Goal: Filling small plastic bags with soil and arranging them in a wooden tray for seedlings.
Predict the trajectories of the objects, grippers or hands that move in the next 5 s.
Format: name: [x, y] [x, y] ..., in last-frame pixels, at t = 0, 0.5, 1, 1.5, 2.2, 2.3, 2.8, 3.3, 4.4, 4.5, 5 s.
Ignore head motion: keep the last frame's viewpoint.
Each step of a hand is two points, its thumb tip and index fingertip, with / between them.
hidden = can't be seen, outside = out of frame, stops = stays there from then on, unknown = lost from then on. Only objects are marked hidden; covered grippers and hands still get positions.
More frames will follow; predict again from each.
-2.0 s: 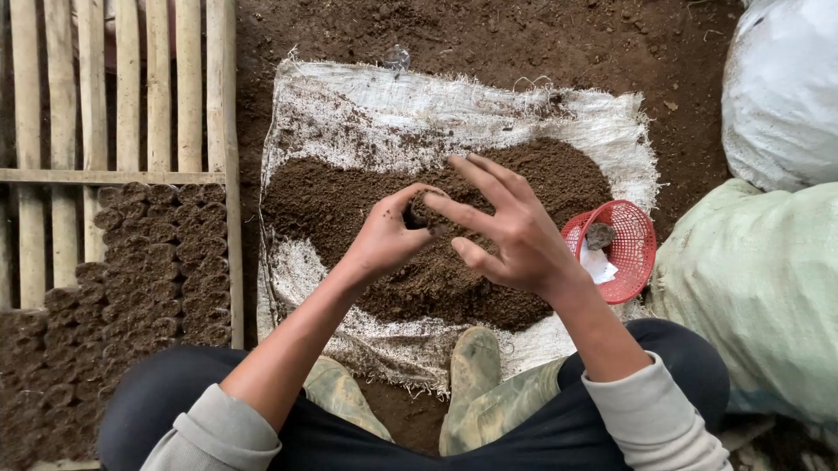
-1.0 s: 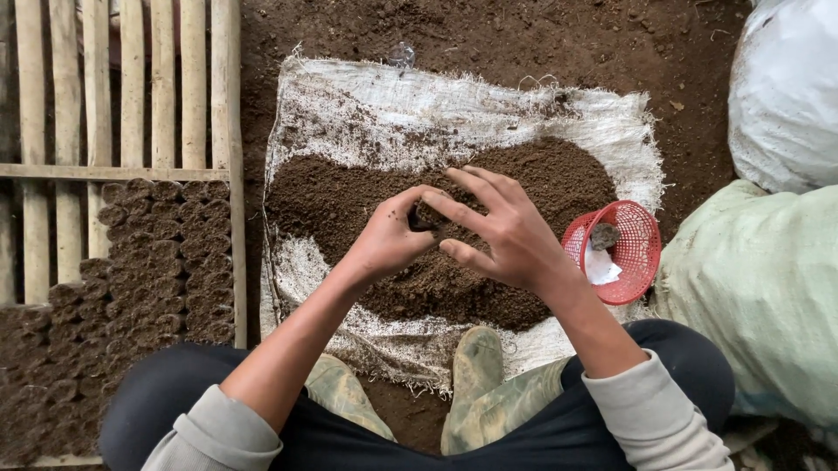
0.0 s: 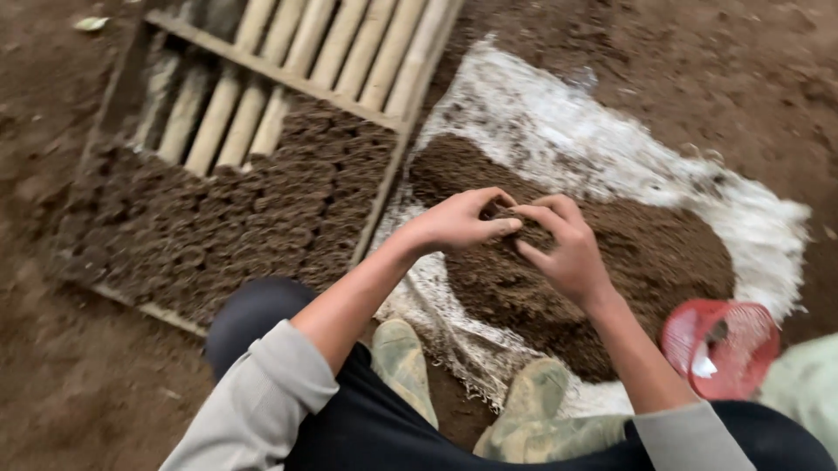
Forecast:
small soil-filled plastic bag: [498, 216] [292, 152] [185, 167] [189, 174] [186, 177] [188, 177] [186, 172] [199, 181] stops
left hand: [518, 227]/[513, 210] [315, 171]/[322, 166] [197, 173]/[205, 165] [211, 182]/[216, 179] [208, 191]/[216, 179] [208, 190]/[218, 178] [204, 186]/[213, 176] [204, 178]/[199, 154] [485, 299]/[517, 272] [503, 323]/[527, 290] [543, 354]/[552, 324]
right hand: [518, 243]/[517, 211] [560, 260]/[555, 239] [648, 280]/[641, 275] [643, 285]/[632, 284] [600, 287]/[594, 279] [598, 290]/[593, 281] [596, 286]/[593, 274] [596, 294]/[595, 280] [665, 372]/[674, 356] [654, 364]/[671, 354] [644, 358]/[639, 347]

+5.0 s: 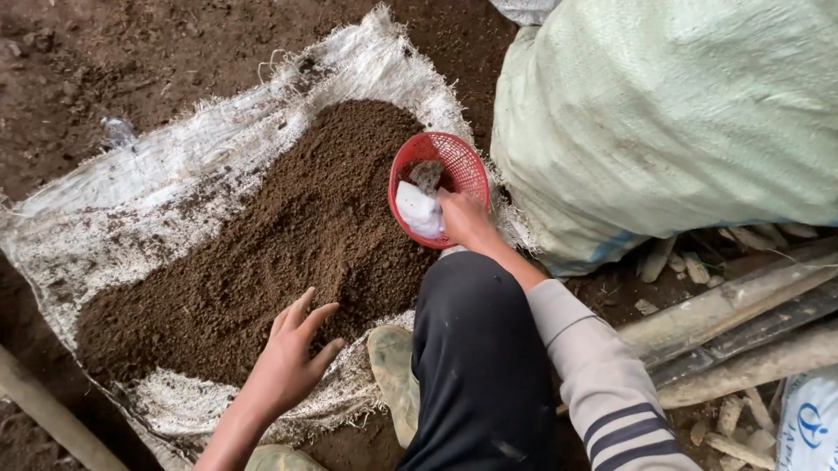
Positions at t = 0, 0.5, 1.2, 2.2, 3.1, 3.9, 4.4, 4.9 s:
small clear plastic bag: hidden [437, 210] [372, 207] [187, 303] [224, 310] [235, 317] [232, 314] [247, 309]
left hand: [345, 343]/[337, 306] [343, 346]/[335, 310] [305, 297]/[306, 270] [196, 312]/[186, 296] [220, 298]/[222, 300] [212, 313]/[219, 312] [209, 313]/[209, 306] [229, 327]/[235, 324]
right hand: [447, 215]/[438, 211] [447, 216]/[445, 211] [376, 220]/[362, 192] [201, 302]/[189, 293] [213, 300]/[207, 300] [209, 305]/[202, 300] [211, 294]/[201, 292] [221, 278]/[200, 261]

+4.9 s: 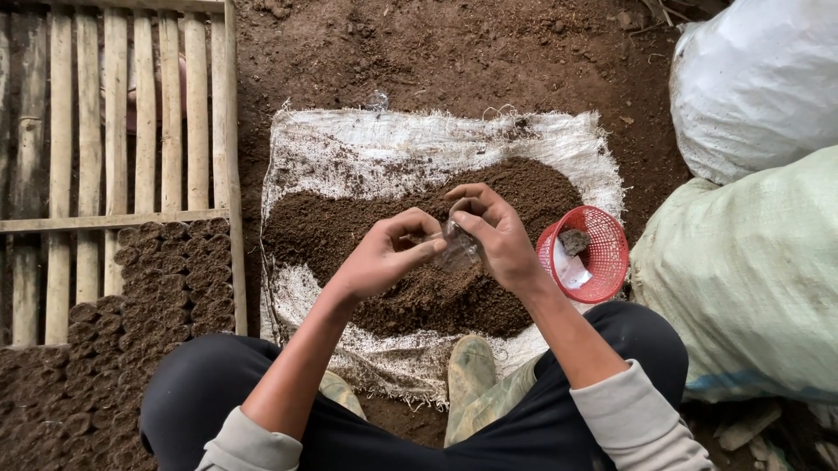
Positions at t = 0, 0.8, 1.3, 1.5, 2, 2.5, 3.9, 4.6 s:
small clear plastic bag: [457, 243] [458, 246] [464, 243] [465, 238] [462, 231] [432, 242] [427, 235] [428, 235]
left hand: [442, 247]/[440, 249] [452, 244]/[452, 254] [459, 257]/[457, 257] [464, 263]/[467, 262] [463, 268]/[462, 246] [441, 289]/[442, 252] [429, 275]/[437, 248] [428, 271]/[434, 245]
right hand: [458, 213]/[449, 195] [454, 217]/[446, 198] [455, 219]/[446, 199] [457, 217]/[446, 196] [465, 207]/[459, 198] [463, 283]/[465, 240] [447, 245]/[444, 239] [439, 228]/[427, 213]

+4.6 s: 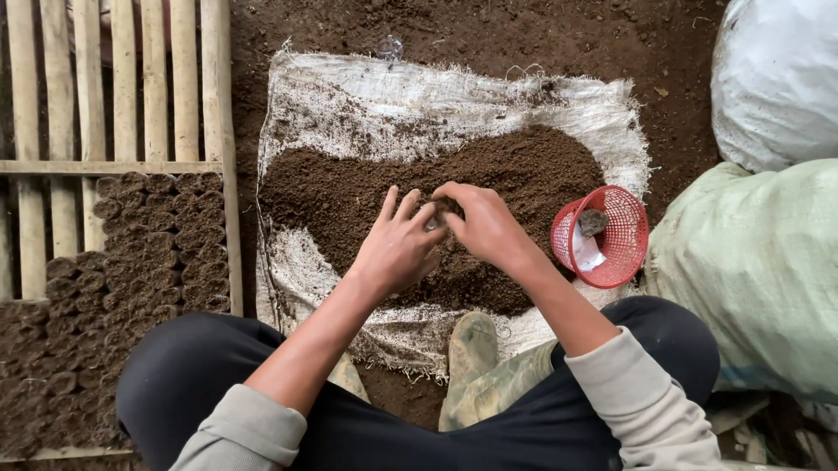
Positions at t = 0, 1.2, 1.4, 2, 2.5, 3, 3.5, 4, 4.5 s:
left hand: [432, 257]/[440, 229] [434, 255]/[434, 233] [431, 255]/[434, 230] [424, 256]/[433, 230] [423, 252]/[428, 232] [427, 253]/[435, 227] [435, 254]/[438, 228] [448, 270]/[437, 238] [436, 269]/[435, 240]
right hand: [449, 216]/[436, 197] [451, 249]/[467, 210] [469, 217]/[487, 199] [445, 248]/[445, 237] [455, 212]/[451, 204] [443, 220]/[436, 201] [458, 222]/[442, 218] [461, 232]/[449, 232] [448, 223]/[451, 206]

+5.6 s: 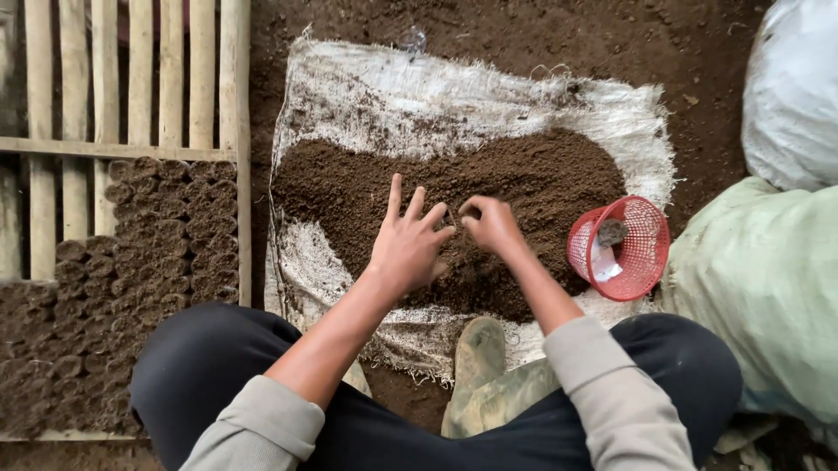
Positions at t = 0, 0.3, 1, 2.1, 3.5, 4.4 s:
small clear plastic bag: [445, 220] [450, 220] [452, 219] [461, 198] [442, 206] [440, 197]
left hand: [440, 264]/[445, 231] [442, 261]/[444, 230] [448, 255]/[449, 231] [455, 228]/[460, 192] [451, 222]/[461, 207] [451, 214]/[456, 181]
right hand: [462, 227]/[460, 216] [458, 214]/[453, 199] [472, 211]/[462, 203] [477, 195]/[474, 218] [463, 223]/[452, 199] [452, 206]/[453, 208]

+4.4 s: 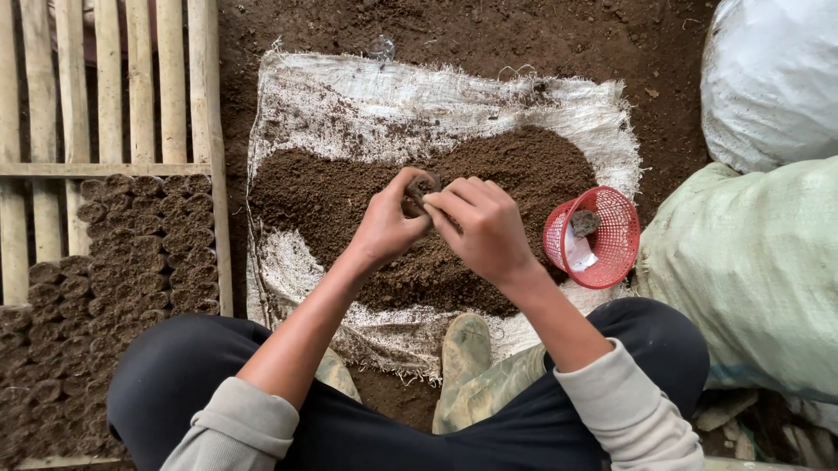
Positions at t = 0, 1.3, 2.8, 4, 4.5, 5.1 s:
left hand: [431, 214]/[435, 182] [435, 223]/[438, 203] [432, 225]/[436, 194] [440, 228]/[439, 212] [440, 230]/[445, 205] [445, 231]/[449, 211]
right hand: [430, 206]/[432, 208] [437, 215]/[417, 207] [443, 255]/[438, 244] [444, 211]/[430, 191] [444, 227]/[434, 225] [445, 222]/[432, 204]

